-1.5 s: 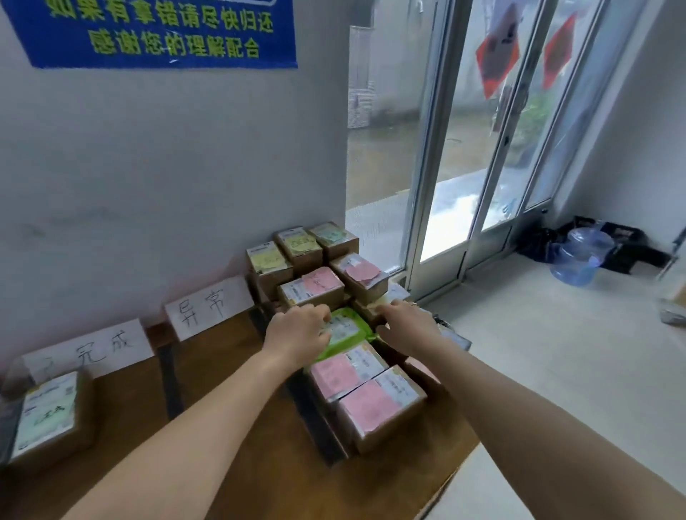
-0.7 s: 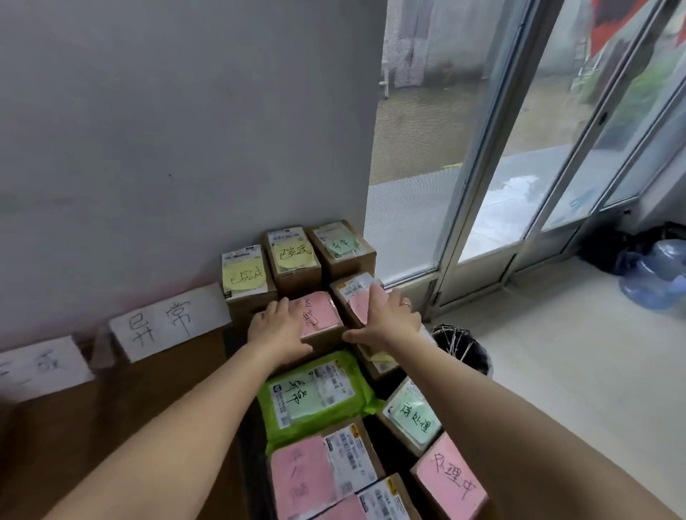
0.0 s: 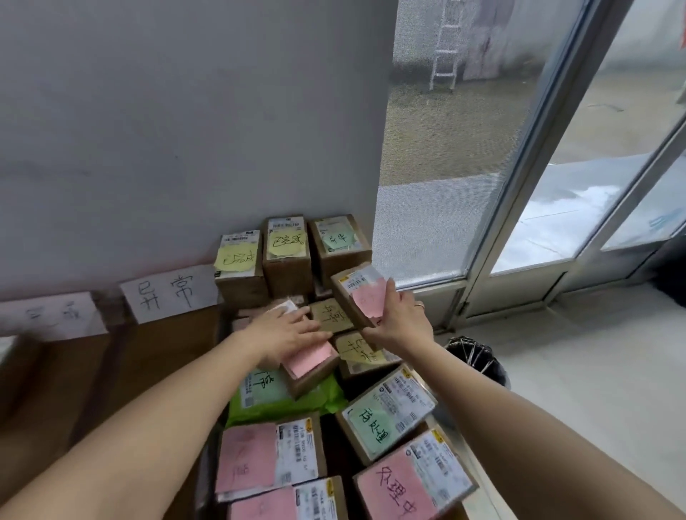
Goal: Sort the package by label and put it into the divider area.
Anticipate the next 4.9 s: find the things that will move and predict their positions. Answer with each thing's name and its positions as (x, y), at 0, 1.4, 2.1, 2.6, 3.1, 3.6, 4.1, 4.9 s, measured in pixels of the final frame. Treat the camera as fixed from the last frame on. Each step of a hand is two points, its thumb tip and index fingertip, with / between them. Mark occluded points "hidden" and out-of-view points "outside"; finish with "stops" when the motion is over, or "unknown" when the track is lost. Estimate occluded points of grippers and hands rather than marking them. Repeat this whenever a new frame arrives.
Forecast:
cardboard box with pink 待处理 note: (300, 348) (147, 328) outside outside outside outside outside outside
cardboard box with pink 已完成 note: (364, 295) (262, 294) outside outside (11, 369) (14, 374) (19, 369) (24, 367)
left hand: (279, 349)/(332, 326) (145, 338)/(116, 314) outside outside outside outside outside (10, 375)/(40, 353)
right hand: (362, 330)/(393, 275) (245, 330)/(266, 277) outside outside outside/(26, 353) outside/(26, 353) outside/(32, 340) (128, 379)/(153, 347)

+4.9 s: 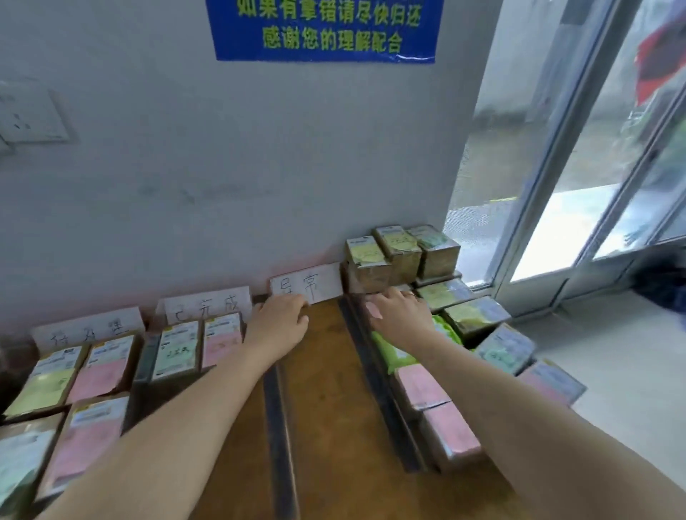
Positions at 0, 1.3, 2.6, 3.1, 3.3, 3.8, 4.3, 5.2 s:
narrow cardboard box with yellow 已完成 note: (367, 259) (372, 254) (376, 228) (287, 253) (215, 297) (169, 402) (167, 419) (165, 405)
tall cardboard box with yellow 已完成 note: (398, 249) (394, 248) (417, 221) (339, 238) (281, 260) (246, 375) (237, 391) (223, 390)
left hand: (306, 310)/(309, 301) (372, 262)/(362, 244) (402, 246)/(366, 219) (315, 268)/(261, 238) (250, 319)/(186, 286) (197, 427)/(148, 384) (183, 452)/(177, 398) (257, 336)/(253, 336)
right hand: (371, 315)/(372, 298) (388, 247)/(399, 236) (423, 219)/(430, 199) (350, 242)/(353, 213) (291, 273)/(295, 241) (216, 386)/(244, 356) (210, 416)/(227, 379) (300, 323)/(301, 316)

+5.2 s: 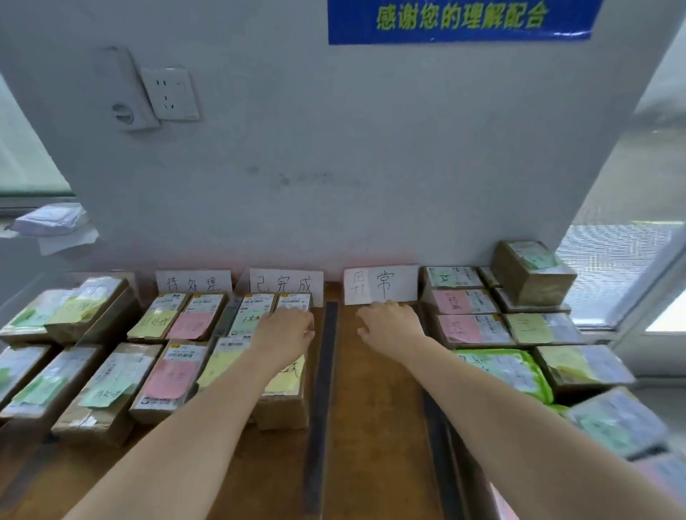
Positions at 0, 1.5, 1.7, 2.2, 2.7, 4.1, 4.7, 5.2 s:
tall cardboard box with green 异常 note: (534, 270) (526, 266) (528, 262) (562, 268) (572, 287) (517, 235) (416, 282) (412, 297)
cardboard box with pink 异常 note: (473, 330) (473, 330) (473, 330) (473, 330) (482, 328) (437, 260) (368, 308) (370, 323)
left hand: (314, 324)/(312, 322) (459, 283)/(463, 280) (462, 280)/(465, 279) (498, 311)/(500, 303) (478, 344)/(482, 317) (461, 269)/(421, 238) (386, 306)/(361, 280) (380, 356)/(377, 320)
right hand: (359, 321)/(362, 314) (514, 271)/(534, 258) (520, 269)/(537, 255) (557, 275)/(576, 261) (567, 295)/(587, 274) (514, 247)/(532, 221) (402, 280)/(425, 269) (390, 298)/(416, 282)

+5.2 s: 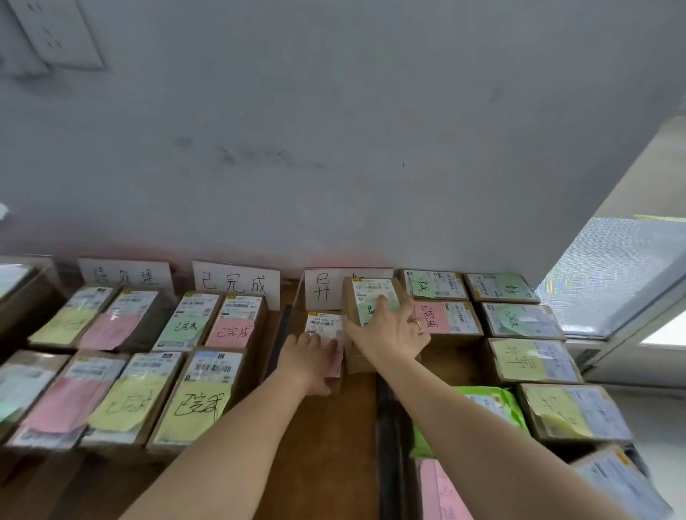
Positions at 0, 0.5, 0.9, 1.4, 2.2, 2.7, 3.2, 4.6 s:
tall cardboard box with green 异常 note: (374, 315) (370, 311) (367, 327) (367, 320) stops
cardboard box with pink 异常 note: (323, 343) (317, 332) (316, 332) (314, 329) (320, 333) stops
cardboard box with flat yellow 异常 note: (534, 361) (534, 361) (534, 361) (534, 361) (534, 361) (534, 361) (525, 359) (512, 286)
cardboard box with curled yellow 异常 note: (573, 414) (573, 414) (573, 414) (573, 414) (573, 414) (563, 411) (564, 413) (562, 362)
left hand: (330, 385)/(332, 337) (329, 359)/(322, 333) (334, 359)/(333, 335) (321, 355)/(333, 334) (474, 354)/(473, 338) (530, 403)/(516, 362) (508, 358)/(480, 332) (492, 290)/(491, 294)
right hand: (344, 319)/(380, 298) (334, 322)/(379, 291) (338, 333)/(363, 312) (337, 332)/(360, 305) (556, 362)/(545, 342) (581, 400)/(595, 390) (580, 402)/(579, 410) (580, 323)/(563, 333)

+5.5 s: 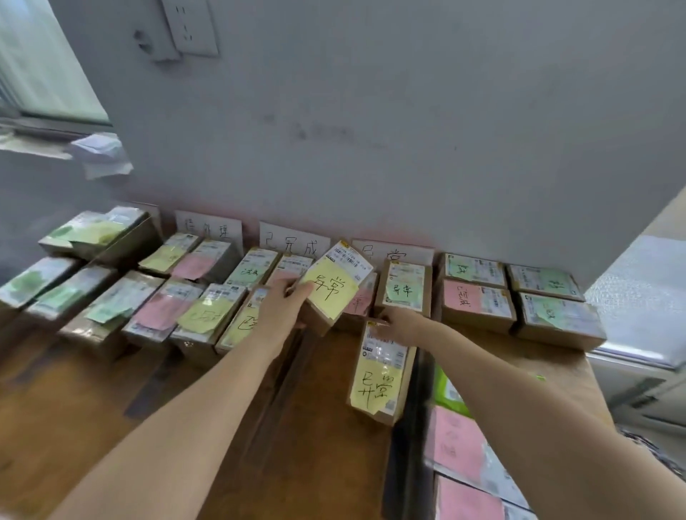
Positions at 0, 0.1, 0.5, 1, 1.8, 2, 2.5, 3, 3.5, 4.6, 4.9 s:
cardboard box with flat yellow 异常 note: (333, 284) (336, 286) (353, 291) (354, 336) (335, 349) stops
cardboard box with curled yellow 异常 note: (382, 371) (387, 371) (391, 374) (388, 380) (388, 370) (385, 366) (390, 358) stops
bright green plastic mailer: (456, 390) (456, 390) (456, 390) (456, 390) (456, 390) (456, 390) (456, 390) (456, 390) (478, 393) (553, 362) (573, 395)
left hand: (310, 280)/(306, 277) (311, 281)/(309, 278) (331, 290)/(323, 281) (336, 338)/(319, 326) (333, 385)/(340, 347) (348, 383)/(351, 351) (413, 333)/(410, 335) (532, 346)/(527, 333) (491, 409)/(497, 358) (543, 348)/(524, 306) (580, 386)/(567, 372)
right hand: (373, 330)/(376, 321) (378, 328)/(379, 322) (386, 362)/(385, 344) (392, 358)/(391, 353) (379, 411)/(371, 344) (376, 404)/(376, 341) (442, 339)/(437, 321) (601, 362)/(589, 339) (580, 386)/(564, 369) (599, 343)/(609, 341) (610, 354)/(622, 351)

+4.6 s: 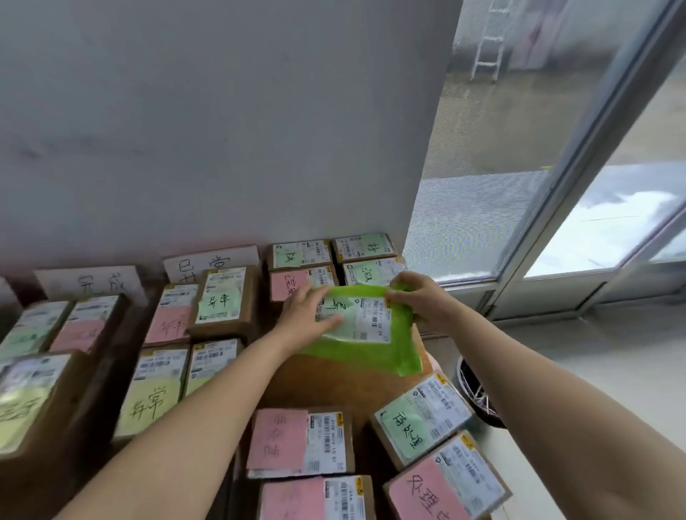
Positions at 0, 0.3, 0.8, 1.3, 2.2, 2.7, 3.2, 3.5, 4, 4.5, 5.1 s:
bright green plastic mailer: (359, 325) (365, 355) (380, 366) (403, 386) (379, 358) (382, 300) (326, 278) (331, 279) (336, 283) (322, 281) outside
cardboard box with green 已完成 note: (374, 272) (374, 272) (374, 272) (374, 272) (374, 272) (377, 273) (381, 274) (376, 277) (377, 275) (381, 286) (188, 338)
left hand: (343, 316)/(328, 281) (360, 347)/(356, 335) (379, 357)/(371, 356) (389, 377)/(372, 372) (308, 389)/(314, 382) (340, 314)/(329, 311) (327, 284)/(320, 274) (325, 281)/(321, 274) (331, 284)/(326, 280) (312, 282)/(304, 287) outside
right hand: (386, 296)/(391, 292) (384, 307)/(388, 302) (421, 322)/(425, 317) (441, 358)/(432, 370) (377, 359)/(375, 349) (385, 297)/(387, 295) (405, 280)/(409, 284) (392, 276)/(408, 287) (396, 268)/(410, 271) (400, 253)/(395, 263) (199, 290)/(205, 297)

